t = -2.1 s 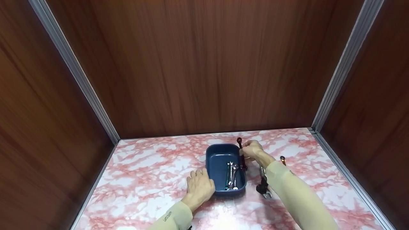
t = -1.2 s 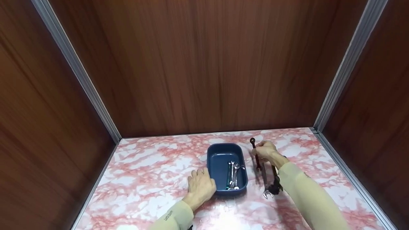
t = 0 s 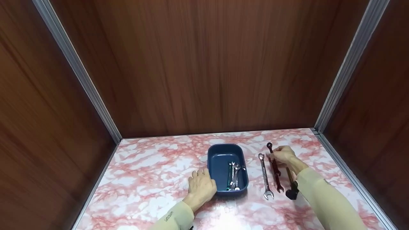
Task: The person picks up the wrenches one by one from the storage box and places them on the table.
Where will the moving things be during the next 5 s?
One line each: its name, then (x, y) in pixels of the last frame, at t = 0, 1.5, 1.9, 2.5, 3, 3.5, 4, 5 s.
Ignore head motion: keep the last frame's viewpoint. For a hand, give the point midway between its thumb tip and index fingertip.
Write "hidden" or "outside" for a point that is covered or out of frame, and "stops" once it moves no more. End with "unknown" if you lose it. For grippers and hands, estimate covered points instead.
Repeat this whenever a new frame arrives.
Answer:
dark red combination wrench: (274, 160) (294, 169) (298, 171) stops
right hand: (274, 155) (295, 163) (300, 166) (301, 167) (302, 168) (303, 170) (304, 169) (290, 164)

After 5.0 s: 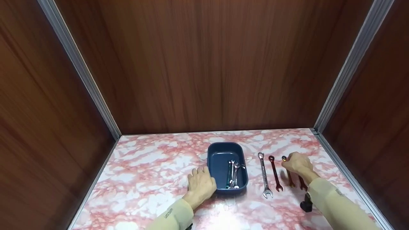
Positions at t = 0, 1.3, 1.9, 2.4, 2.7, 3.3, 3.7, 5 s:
left hand: (212, 173) (212, 173) (212, 172) (212, 169) (218, 163) (228, 159) (232, 161) (234, 169)
right hand: (289, 163) (264, 163) (254, 161) (251, 162) stops

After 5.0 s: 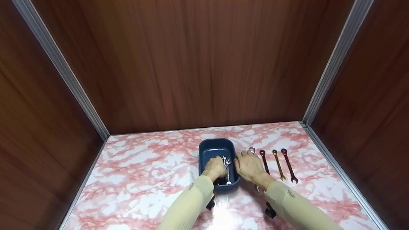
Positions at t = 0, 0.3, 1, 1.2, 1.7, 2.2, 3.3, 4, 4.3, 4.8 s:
larger silver open-end wrench: (225, 171) (224, 170) (222, 169) (221, 167) (218, 163) (214, 159) (194, 157) (186, 164) (185, 168) (184, 170)
left hand: (226, 165) (226, 167) (225, 167) (223, 165) (222, 160) (217, 154) (200, 152) (190, 159) (188, 162) (186, 165)

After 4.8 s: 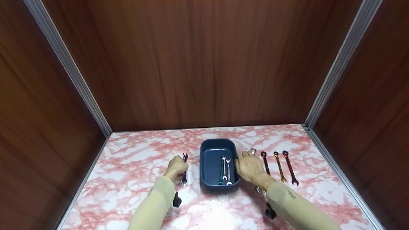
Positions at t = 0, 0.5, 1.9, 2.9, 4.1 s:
left hand: (187, 164) (188, 166) (194, 161) (207, 155) (221, 157)

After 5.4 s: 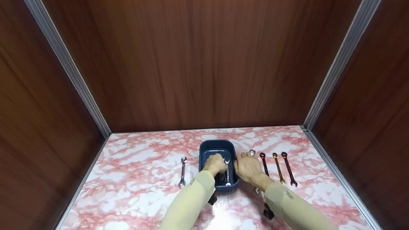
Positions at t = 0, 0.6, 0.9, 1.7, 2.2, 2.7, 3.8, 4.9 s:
small silver open-end wrench: (223, 169) (224, 169) (224, 169) (221, 167) (219, 165) (219, 162) (209, 154) (190, 156)
left hand: (227, 163) (228, 164) (227, 164) (224, 165) (223, 162) (222, 159) (215, 151) (195, 153)

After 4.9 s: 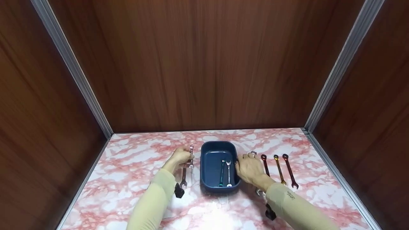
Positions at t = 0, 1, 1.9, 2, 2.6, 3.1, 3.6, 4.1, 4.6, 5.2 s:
small silver open-end wrench: (192, 157) (180, 165) (176, 172) (176, 173) (175, 173) (175, 174) (175, 174) hidden hidden hidden
left hand: (197, 154) (185, 161) (178, 168) (178, 168) (178, 169) (178, 168) (183, 165) (190, 162) (197, 160) (204, 157)

